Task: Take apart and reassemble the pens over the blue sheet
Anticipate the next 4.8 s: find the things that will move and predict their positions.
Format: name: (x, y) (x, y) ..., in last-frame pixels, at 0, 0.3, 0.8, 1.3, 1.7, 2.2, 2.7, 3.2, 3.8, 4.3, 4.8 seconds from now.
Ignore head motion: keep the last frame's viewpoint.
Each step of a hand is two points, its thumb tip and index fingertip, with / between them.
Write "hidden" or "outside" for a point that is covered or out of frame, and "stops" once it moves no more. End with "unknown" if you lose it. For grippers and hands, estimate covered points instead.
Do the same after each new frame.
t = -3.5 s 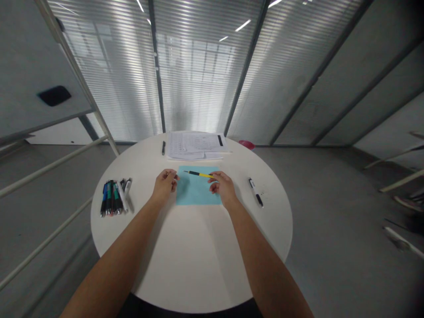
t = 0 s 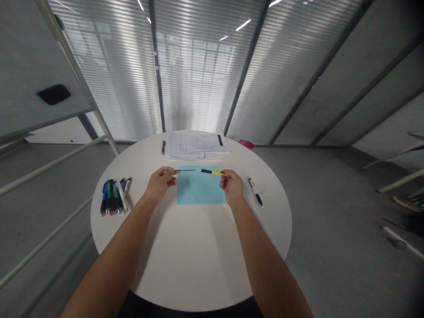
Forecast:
yellow pen barrel with black grip: (215, 173) (221, 175) (204, 190) (208, 192) (209, 194) (208, 195) (210, 185) (210, 182) (206, 186) (216, 170) (210, 180)
thin ink refill: (185, 170) (186, 170) (197, 179) (201, 175) (203, 182) (202, 187) stops
small pen spring: (178, 171) (178, 171) (188, 177) (177, 171) hidden hidden hidden hidden hidden hidden (185, 192)
left hand: (175, 170)/(173, 172) (176, 170)/(173, 172) (186, 177)/(185, 178) (176, 171)/(176, 173) (181, 182)/(181, 182) (181, 186)/(182, 184) (188, 181)/(190, 183) (188, 192)/(191, 187) (188, 194)/(190, 191) (187, 192)/(190, 190) (165, 179)/(168, 175)
right hand: (226, 172)/(224, 172) (224, 170)/(228, 176) (206, 177)/(205, 180) (209, 176)/(210, 183) (208, 183)/(212, 187) (208, 185)/(212, 187) (214, 175)/(216, 178) (213, 171)/(215, 178) (204, 176)/(207, 181) (221, 169)/(221, 170) (215, 185)/(214, 181)

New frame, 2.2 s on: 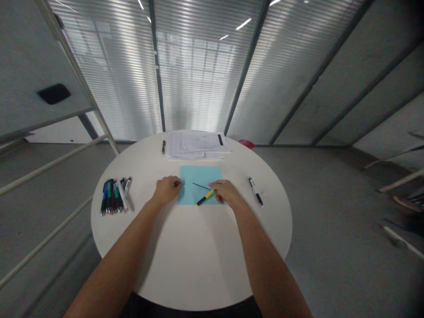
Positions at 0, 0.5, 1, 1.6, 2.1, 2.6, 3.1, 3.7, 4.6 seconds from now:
yellow pen barrel with black grip: (208, 195) (210, 185) (210, 182) (206, 186) (216, 170) (210, 179) stops
left hand: (181, 186)/(182, 184) (188, 180)/(190, 183) (188, 192)/(190, 187) (188, 194)/(190, 191) (187, 192)/(190, 190) (164, 179)/(168, 175) stops
right hand: (208, 185)/(212, 187) (214, 175)/(216, 178) (212, 171)/(215, 178) (204, 176)/(207, 181) (220, 169)/(221, 170) (215, 184)/(214, 181) (222, 182)/(221, 180) (219, 180)/(217, 178) (196, 190)/(195, 188)

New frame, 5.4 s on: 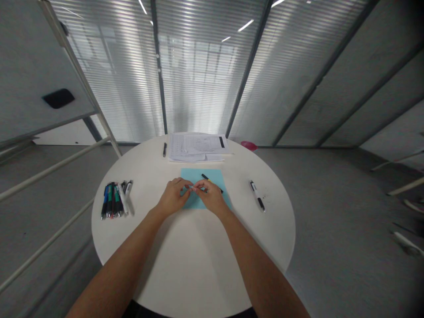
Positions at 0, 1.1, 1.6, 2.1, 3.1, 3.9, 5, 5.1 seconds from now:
yellow pen barrel with black grip: (211, 182) (211, 183) (208, 181) (198, 186) (195, 189) (197, 187) (215, 181) (214, 182)
small white plastic pen part: (192, 187) hidden (184, 182) (185, 179) (185, 180) hidden hidden hidden
left hand: (191, 190)/(193, 186) (183, 183)/(183, 183) (183, 180)/(181, 180) (183, 178)/(181, 178) (185, 178)/(184, 177) (187, 180)/(189, 179) (174, 179)/(178, 176) (172, 179)/(177, 177)
right hand: (195, 187)/(194, 188) (215, 185)/(211, 181) (208, 183)/(205, 177) (197, 186)/(191, 177) (195, 189)/(188, 180) (196, 188)/(191, 185) (210, 180)/(211, 183) (210, 181)/(210, 184)

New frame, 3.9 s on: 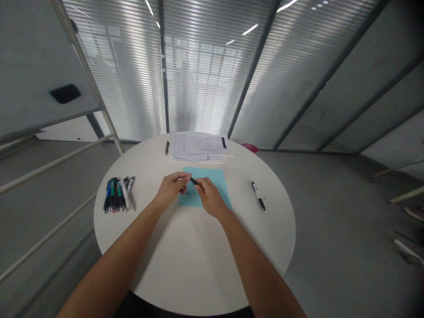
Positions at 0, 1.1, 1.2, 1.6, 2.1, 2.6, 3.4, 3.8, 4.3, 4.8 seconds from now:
yellow pen barrel with black grip: (199, 185) (217, 179) (216, 181) (212, 186) (211, 186) (206, 183) (199, 186) stops
thin ink refill: (203, 189) (203, 189) (203, 189) (203, 189) (204, 188) (192, 180) (178, 173) (179, 173) (185, 175) (188, 179)
left hand: (190, 178)/(191, 176) (176, 176)/(180, 174) (175, 177)/(179, 175) (171, 176)/(175, 176) (174, 177)/(177, 178) (195, 185)/(197, 185) (181, 169)/(181, 173) (182, 170)/(182, 173) (191, 178)/(193, 181) (193, 182)/(195, 178)
right hand: (198, 186)/(193, 183) (212, 178)/(213, 182) (212, 179)/(212, 183) (209, 186)/(210, 186) (209, 188)/(210, 190) (198, 183)/(198, 184) (196, 188)/(190, 181) (196, 187)/(190, 177) (195, 188)/(192, 185) (196, 186)/(193, 187)

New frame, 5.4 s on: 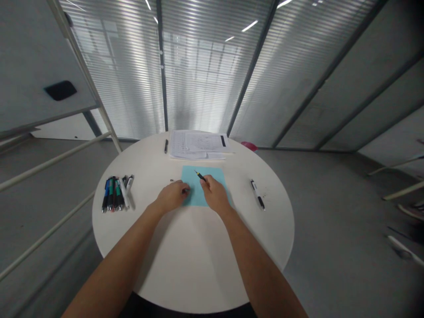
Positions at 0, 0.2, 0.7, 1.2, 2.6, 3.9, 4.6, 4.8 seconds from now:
thin ink refill: (197, 172) (195, 174) (194, 174) (194, 175) (193, 177) (191, 176) stops
small pen spring: hidden (187, 192) (187, 184) (184, 175) hidden hidden (187, 177) (187, 177)
left hand: (188, 192)/(190, 193) (187, 192)/(190, 194) (188, 186)/(190, 185) (184, 174)/(185, 175) (180, 178)/(180, 179) (182, 171)/(182, 169) (186, 173)/(187, 175) (185, 174)/(186, 175)
right hand: (202, 181)/(201, 181) (201, 182)/(200, 182) (200, 183)/(199, 183) (200, 183)/(199, 183) (200, 184)/(200, 184) (197, 184)/(197, 184) (197, 186)/(195, 188) (197, 187)/(195, 189)

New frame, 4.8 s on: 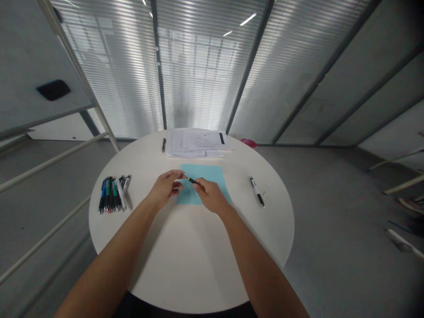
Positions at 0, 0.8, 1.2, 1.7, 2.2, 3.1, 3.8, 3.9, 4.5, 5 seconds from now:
left hand: (183, 173)/(184, 174) (186, 175)/(186, 178) (186, 174)/(187, 178) (189, 177)/(190, 172) (188, 177)/(188, 174) (186, 177)/(186, 174) (165, 180)/(166, 174) (167, 180)/(167, 173) (171, 175)/(172, 176) (179, 173)/(180, 172)

